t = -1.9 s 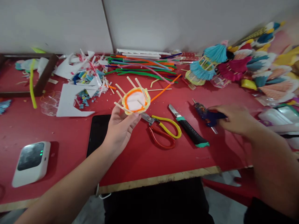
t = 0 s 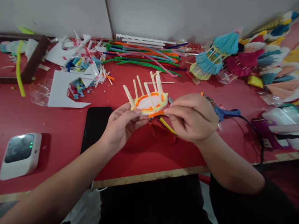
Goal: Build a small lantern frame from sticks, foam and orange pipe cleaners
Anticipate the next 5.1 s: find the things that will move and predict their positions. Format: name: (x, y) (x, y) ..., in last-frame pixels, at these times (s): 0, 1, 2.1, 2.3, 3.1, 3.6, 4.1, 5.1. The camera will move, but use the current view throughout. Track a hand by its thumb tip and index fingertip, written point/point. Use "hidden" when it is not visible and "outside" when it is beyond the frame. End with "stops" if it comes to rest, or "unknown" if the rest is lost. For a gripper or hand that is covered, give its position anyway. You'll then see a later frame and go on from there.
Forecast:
round foam lantern frame with sticks: (150, 102) (145, 99) (146, 101) (147, 102) (147, 102) (148, 102) (154, 108) (160, 112)
orange pipe cleaner: hidden (161, 113) (162, 113) (163, 114) hidden (169, 112) (169, 118) (174, 129)
left hand: (143, 111)/(142, 109) (145, 112)/(138, 96) (146, 114)/(134, 94) (149, 115)/(137, 96) (153, 116)/(142, 97) (151, 115)/(144, 97) (156, 125)/(151, 101) (154, 128)/(153, 95)
right hand: (169, 112)/(162, 117) (166, 113)/(162, 118) (165, 111)/(163, 115) (165, 112)/(163, 118) (166, 112)/(163, 118) (164, 112)/(167, 113) (170, 116)/(175, 117) (176, 124)/(172, 118)

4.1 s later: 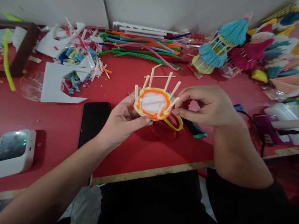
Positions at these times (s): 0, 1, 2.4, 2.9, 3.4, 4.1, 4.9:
round foam lantern frame with sticks: (154, 103) (160, 107) (144, 88) (144, 87) (145, 86) (153, 93) (144, 88)
orange pipe cleaner: (171, 112) (174, 123) (160, 107) (153, 106) (152, 109) (165, 120) (157, 110)
left hand: (155, 121)/(151, 96) (154, 124)/(152, 89) (144, 102)/(141, 100) (146, 103)/(138, 101) (145, 102)/(136, 101) (150, 109)/(144, 107) (151, 108)/(144, 103)
right hand: (170, 112)/(176, 112) (177, 120)/(173, 113) (153, 107)/(150, 102) (159, 101)/(160, 98) (157, 106)/(160, 97) (187, 86)/(184, 83) (151, 112)/(142, 105)

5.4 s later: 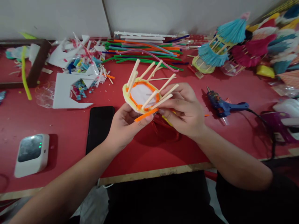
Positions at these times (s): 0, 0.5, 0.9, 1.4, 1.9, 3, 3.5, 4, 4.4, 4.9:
round foam lantern frame with sticks: (142, 95) (142, 102) (145, 98) (138, 99) (140, 99) stops
orange pipe cleaner: (155, 111) (159, 107) (168, 97) (168, 93) (158, 104) (155, 106) (153, 108) (149, 110) (150, 115) (151, 115)
left hand: (155, 117)/(146, 106) (154, 120)/(133, 88) (137, 105)/(132, 80) (135, 97)/(129, 96) (137, 100)/(129, 97) (141, 104)/(130, 95) (144, 107)/(129, 94) (140, 102)/(130, 95) (142, 107)/(130, 87) (140, 105)/(133, 87)
right hand: (160, 110)/(152, 108) (158, 113)/(155, 108) (163, 108)/(163, 101) (162, 99)/(165, 97) (158, 108)/(163, 109) (165, 112)/(154, 111) (161, 112)/(151, 119) (157, 117)/(150, 121) (153, 118)/(161, 115) (153, 115)/(151, 114)

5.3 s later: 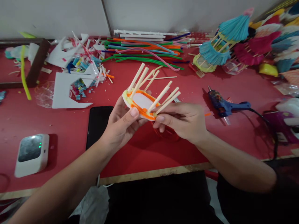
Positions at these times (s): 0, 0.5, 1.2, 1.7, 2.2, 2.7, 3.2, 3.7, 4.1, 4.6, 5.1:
round foam lantern frame with sticks: (142, 102) (143, 104) (144, 103) (144, 103) (145, 100) (147, 97) (154, 87) (152, 89) (148, 88) (151, 93) (150, 96)
orange pipe cleaner: (152, 118) (154, 116) (155, 116) (154, 117) (158, 113) (163, 110) (158, 109) (157, 111) (163, 103) (163, 108) (159, 112)
left hand: (141, 108)/(138, 91) (140, 105)/(141, 99) (138, 103)/(140, 97) (148, 117)/(141, 94) (148, 113)/(136, 91) (145, 114)/(134, 85) (147, 111)/(133, 82) (144, 107)/(131, 85) (144, 103)/(130, 84) (143, 103)/(136, 85) (137, 100)/(130, 81)
right hand: (154, 120)/(151, 116) (157, 118)/(153, 113) (158, 118)/(153, 115) (157, 116)/(155, 115) (161, 115)/(161, 113) (163, 114)/(164, 100) (161, 112)/(159, 107) (163, 111)/(155, 106) (168, 103)/(166, 104) (166, 105)/(165, 96) (160, 110)/(161, 107)

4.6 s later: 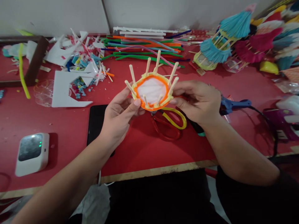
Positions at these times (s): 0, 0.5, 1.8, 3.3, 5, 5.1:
round foam lantern frame with sticks: (152, 91) (151, 93) (150, 93) (149, 94) (148, 86) (146, 84)
blue hot glue gun: (226, 104) (226, 104) (226, 104) (226, 104) (278, 93) (260, 98)
orange pipe cleaner: (164, 106) (160, 110) (160, 109) (159, 109) (178, 116) (177, 111)
left hand: (144, 101)/(136, 82) (138, 98)/(130, 79) (136, 98)/(133, 83) (145, 105)/(134, 86) (148, 105)/(128, 73) (146, 103)/(124, 73)
right hand: (167, 103)/(166, 94) (160, 108)/(162, 105) (162, 106)/(158, 104) (162, 108)/(159, 101) (239, 88)/(250, 73) unknown

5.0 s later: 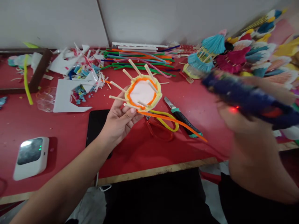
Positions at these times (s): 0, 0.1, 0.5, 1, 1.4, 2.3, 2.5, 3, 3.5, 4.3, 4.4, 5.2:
round foam lantern frame with sticks: (143, 93) (141, 92) (136, 92) (138, 93) (138, 93) (138, 93) (139, 93) (139, 93) (140, 94) (140, 95) (139, 95) (147, 102)
blue hot glue gun: (248, 100) (234, 103) (182, 117) (180, 119) (183, 118) (187, 117) (183, 120) (189, 114) (194, 109) (202, 104) stops
orange pipe cleaner: (169, 119) (168, 115) (150, 110) (146, 109) (150, 110) (152, 110) (147, 110) (156, 111) (159, 111) (159, 111) (159, 112) (163, 112)
left hand: (143, 110)/(126, 82) (141, 108)/(122, 82) (137, 105)/(118, 84) (136, 103)/(122, 87) (136, 103)/(127, 92) (136, 103)/(127, 92) (136, 103)/(127, 91) (136, 102)/(128, 91) (137, 103)/(131, 96) (139, 104)/(129, 95) (138, 103)/(128, 93) (145, 109)/(134, 96)

